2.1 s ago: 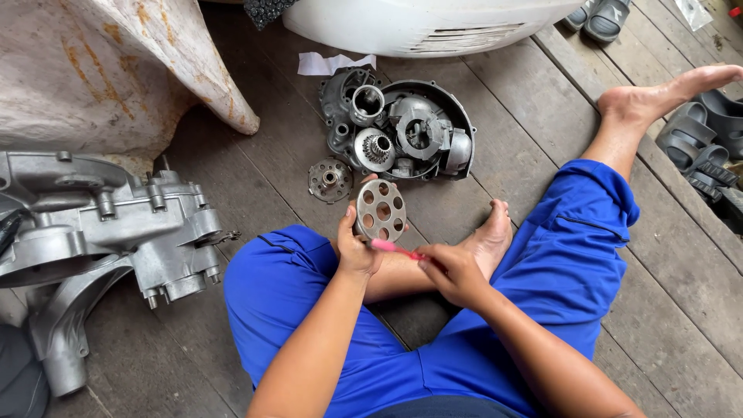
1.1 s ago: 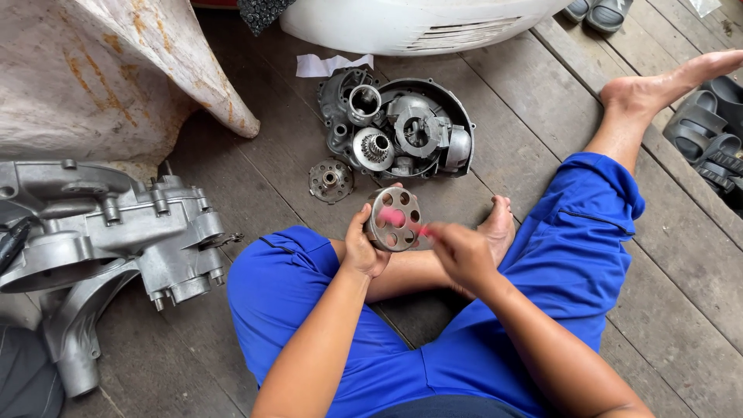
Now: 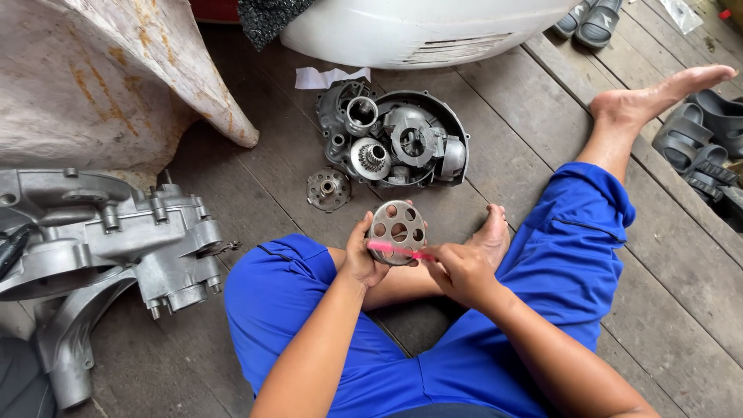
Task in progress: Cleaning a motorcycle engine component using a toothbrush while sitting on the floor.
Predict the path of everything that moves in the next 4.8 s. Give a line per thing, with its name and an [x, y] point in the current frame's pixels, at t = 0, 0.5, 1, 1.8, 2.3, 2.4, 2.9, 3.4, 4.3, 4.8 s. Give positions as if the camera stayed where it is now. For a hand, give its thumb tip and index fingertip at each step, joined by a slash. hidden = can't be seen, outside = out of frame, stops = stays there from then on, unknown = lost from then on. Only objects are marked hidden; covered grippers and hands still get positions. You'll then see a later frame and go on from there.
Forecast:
pink toothbrush: [406, 252] [408, 251] [416, 238] [426, 225] [429, 225] [413, 248] [411, 248] [424, 228] [414, 247] [418, 238]
right hand: [431, 253]/[428, 247] [428, 251]/[429, 244] [430, 250]/[431, 243] [438, 240]/[441, 236] [445, 241]/[443, 236] [439, 251]/[434, 245] [431, 254]/[427, 249] [440, 251]/[435, 243] [434, 253]/[430, 248] [433, 249]/[434, 244]

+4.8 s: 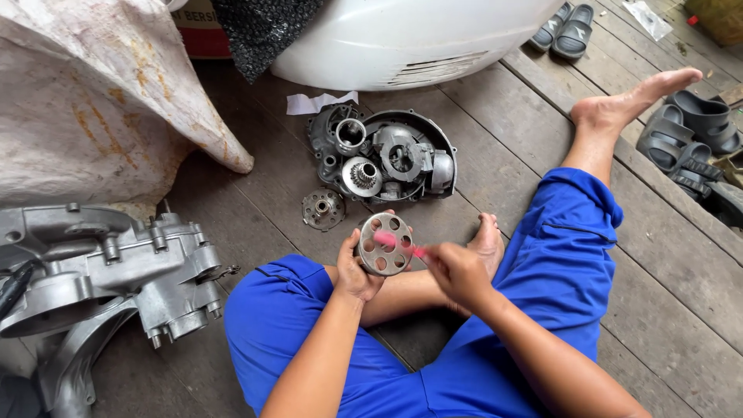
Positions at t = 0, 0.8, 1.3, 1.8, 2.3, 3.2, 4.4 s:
round perforated metal clutch basket: [385, 244] [382, 245] [371, 241] [369, 240] [372, 235] [365, 230] [379, 240]
pink toothbrush: [410, 250] [409, 258] [413, 261] [418, 255] [416, 246] [409, 266] [400, 260]
left hand: [363, 216]/[389, 213] [353, 231]/[385, 213] [341, 221]/[371, 210] [339, 227]/[372, 208] [349, 219]/[371, 219] [336, 209]/[364, 210] [354, 207]/[374, 220]
right hand: [426, 260]/[426, 255] [435, 261]/[434, 256] [431, 268]/[432, 264] [434, 270]/[432, 265] [431, 265]/[425, 258] [420, 276]/[418, 269] [410, 270]/[409, 264]

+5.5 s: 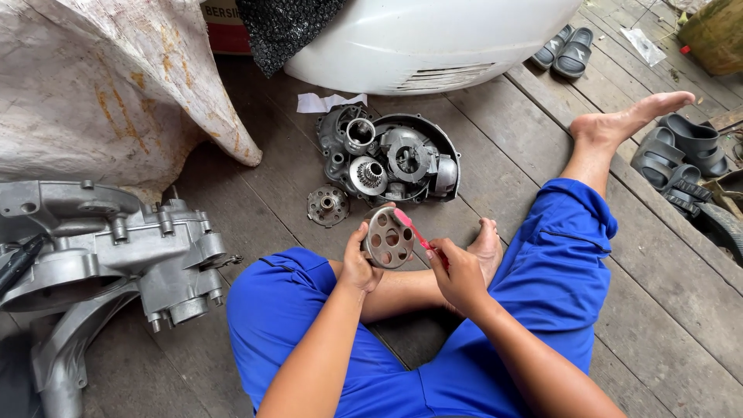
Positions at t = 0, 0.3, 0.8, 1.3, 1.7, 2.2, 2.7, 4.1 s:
round perforated metal clutch basket: [389, 237] [386, 236] [384, 234] [394, 244] [384, 236] [400, 250] [377, 232] [390, 240]
pink toothbrush: [420, 238] [423, 236] [411, 268] [430, 240] [412, 267] [424, 244] [426, 269] [430, 236]
left hand: [371, 206]/[385, 217] [369, 205]/[383, 211] [360, 207]/[380, 208] [374, 213]/[401, 213] [360, 207]/[388, 210] [379, 227]/[404, 216] [344, 218]/[381, 199] [369, 210]/[388, 220]
right hand: [429, 252]/[427, 246] [432, 253]/[431, 247] [420, 278]/[419, 272] [439, 255]/[437, 248] [424, 274]/[420, 269] [435, 257]/[433, 251] [442, 272]/[440, 267] [438, 248]/[438, 242]

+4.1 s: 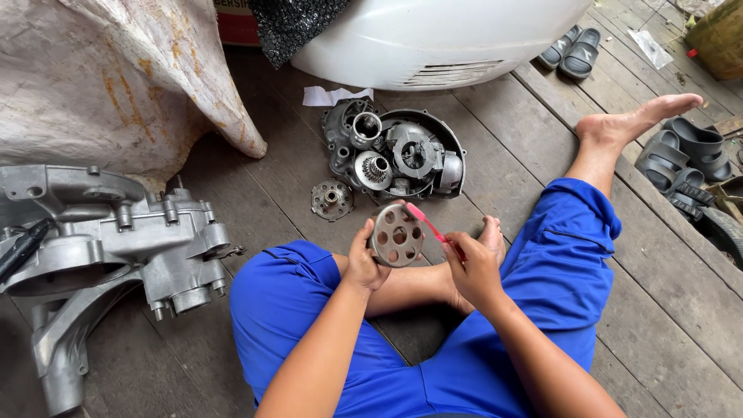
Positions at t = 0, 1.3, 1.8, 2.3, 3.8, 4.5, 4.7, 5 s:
round perforated metal clutch basket: [396, 235] [389, 231] [391, 233] [388, 232] [373, 232] [393, 236] stops
pink toothbrush: [434, 232] [427, 233] [411, 234] [405, 253] [421, 237] [423, 232] [418, 236] [423, 230]
left hand: [376, 204]/[394, 215] [363, 209]/[387, 199] [365, 204]/[387, 204] [364, 194]/[384, 212] [346, 222]/[366, 204] [366, 210]/[391, 206] [364, 220]/[395, 207] [374, 217]/[400, 211]
right hand: [442, 245]/[442, 238] [437, 248]/[436, 242] [423, 250]/[422, 245] [420, 266]/[417, 259] [435, 256]/[435, 254] [433, 256]/[430, 247] [430, 259]/[426, 248] [434, 252]/[433, 247]

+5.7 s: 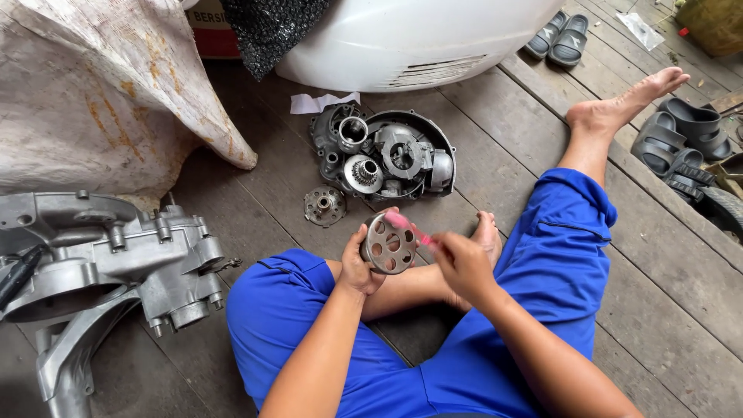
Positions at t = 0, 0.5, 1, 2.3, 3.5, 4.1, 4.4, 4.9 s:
pink toothbrush: [419, 235] [420, 238] [423, 237] [428, 242] stops
left hand: [366, 225]/[396, 210] [370, 227]/[400, 210] [368, 225]/[396, 207] [410, 249]/[393, 204] [428, 258]/[400, 206] stops
right hand: [432, 254]/[429, 247] [433, 254]/[431, 249] [433, 253]/[433, 247] [443, 247]/[446, 244] [451, 242]/[460, 250] stops

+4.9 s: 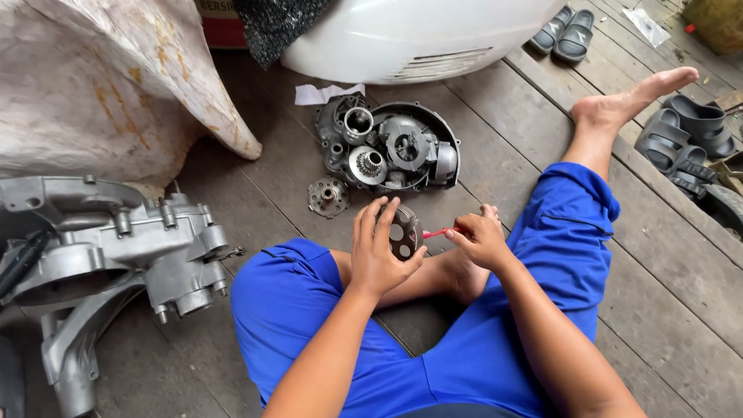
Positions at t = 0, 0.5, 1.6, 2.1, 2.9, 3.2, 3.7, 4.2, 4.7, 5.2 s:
round perforated metal clutch basket: [403, 232] [404, 232] [412, 238] [408, 235] [407, 235] [395, 227] [394, 227] [391, 227] [394, 228] [381, 229]
pink toothbrush: [433, 233] [434, 235] [437, 239] [438, 236] [436, 236] [443, 221] [440, 225] [442, 225] [420, 232] [432, 229]
left hand: [424, 246]/[396, 198] [425, 249]/[399, 201] [434, 257]/[410, 206] [428, 249]/[400, 199] [427, 249]/[398, 199] [420, 241]/[382, 193] [418, 240]/[378, 192] [417, 240]/[378, 191] [417, 243]/[378, 190] [374, 220]/[373, 192]
right hand: [447, 234]/[461, 241] [449, 234]/[462, 242] [442, 239]/[455, 245] [452, 233]/[467, 241] [447, 234]/[464, 238] [455, 225]/[471, 224] [457, 223]/[464, 223] [455, 222]/[462, 224] [437, 237]/[438, 234] [444, 232]/[442, 225]

